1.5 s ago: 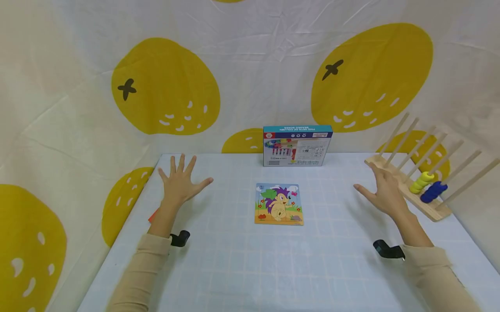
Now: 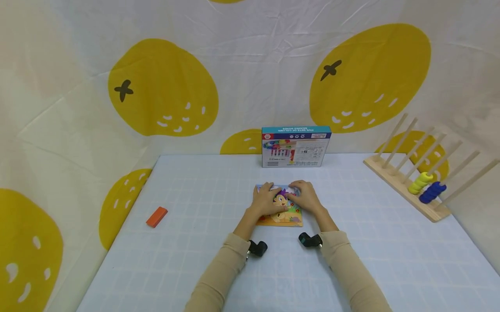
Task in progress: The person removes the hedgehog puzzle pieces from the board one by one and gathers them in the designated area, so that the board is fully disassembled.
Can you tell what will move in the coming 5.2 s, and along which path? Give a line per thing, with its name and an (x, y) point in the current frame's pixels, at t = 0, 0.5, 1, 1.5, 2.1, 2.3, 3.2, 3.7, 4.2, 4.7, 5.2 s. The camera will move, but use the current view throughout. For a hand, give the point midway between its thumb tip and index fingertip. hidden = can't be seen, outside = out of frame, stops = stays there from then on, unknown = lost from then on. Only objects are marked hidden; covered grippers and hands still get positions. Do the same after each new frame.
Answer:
puzzle piece with pink butterfly: (291, 192) (291, 192) (291, 192) (291, 192) (292, 191) (290, 190) (330, 188) (355, 189) (351, 188) stops
right hand: (288, 192) (290, 192) (289, 194) (289, 195) (289, 193) (289, 192) (335, 182) (362, 183) stops

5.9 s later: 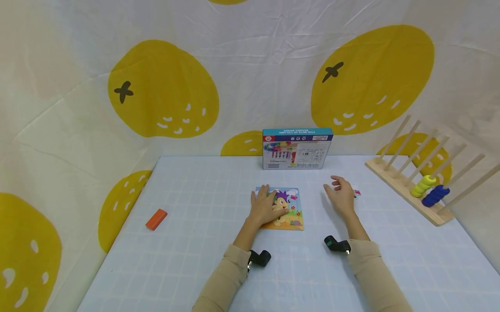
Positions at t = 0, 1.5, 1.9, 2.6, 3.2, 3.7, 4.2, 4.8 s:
puzzle piece with purple spikes: (280, 195) (280, 195) (277, 194) (277, 195) (277, 196) (285, 190) (325, 185) (333, 188)
right hand: (330, 182) (279, 197) (279, 196) (280, 197) (281, 198) (291, 188) (333, 185) (343, 187)

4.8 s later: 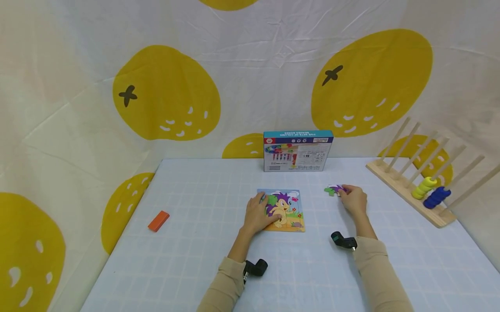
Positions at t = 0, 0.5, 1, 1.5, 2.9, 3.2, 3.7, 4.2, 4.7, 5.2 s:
right hand: (344, 188) (341, 190) (341, 192) (342, 193) (284, 197) (275, 197) (271, 200) stops

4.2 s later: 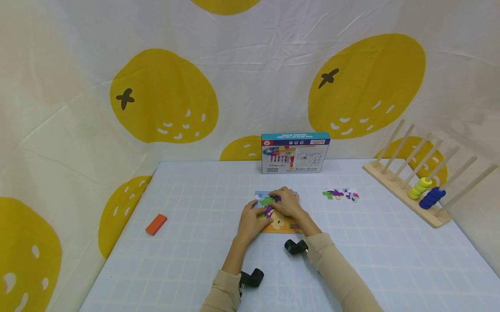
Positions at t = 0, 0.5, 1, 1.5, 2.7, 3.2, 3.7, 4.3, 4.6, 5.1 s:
puzzle piece with blue sky and green leaf: (264, 198) (264, 198) (265, 198) (266, 198) (315, 193) stops
right hand: (268, 201) (267, 201) (267, 200) (270, 195) (319, 187) (316, 189) (313, 193) (314, 193) (309, 193) (284, 210)

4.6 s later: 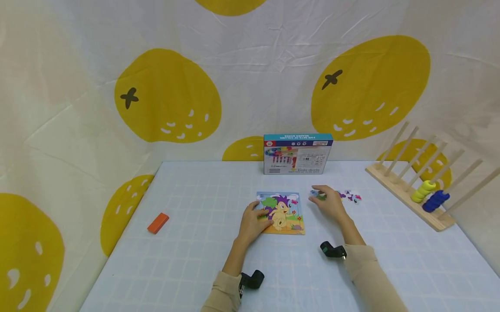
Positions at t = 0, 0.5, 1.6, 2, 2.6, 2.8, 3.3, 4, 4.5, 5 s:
puzzle piece with hedgehog snout and flower: (292, 213) (292, 213) (292, 212) (292, 212) (291, 211) (290, 210) (295, 211) (347, 210) (363, 212) (362, 211)
left hand: (270, 218) (270, 218) (281, 221) (289, 226) stops
right hand: (311, 194) (285, 211) (293, 212) (294, 213) (295, 214) (295, 213) (300, 209) (355, 207) (373, 210) (372, 210)

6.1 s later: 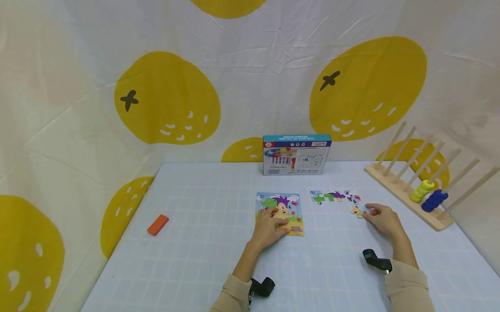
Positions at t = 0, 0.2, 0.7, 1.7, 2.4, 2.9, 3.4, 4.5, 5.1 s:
right hand: (367, 213) (367, 213) (369, 210) (299, 211) (290, 223) (286, 220) (278, 213) (280, 214) (286, 207)

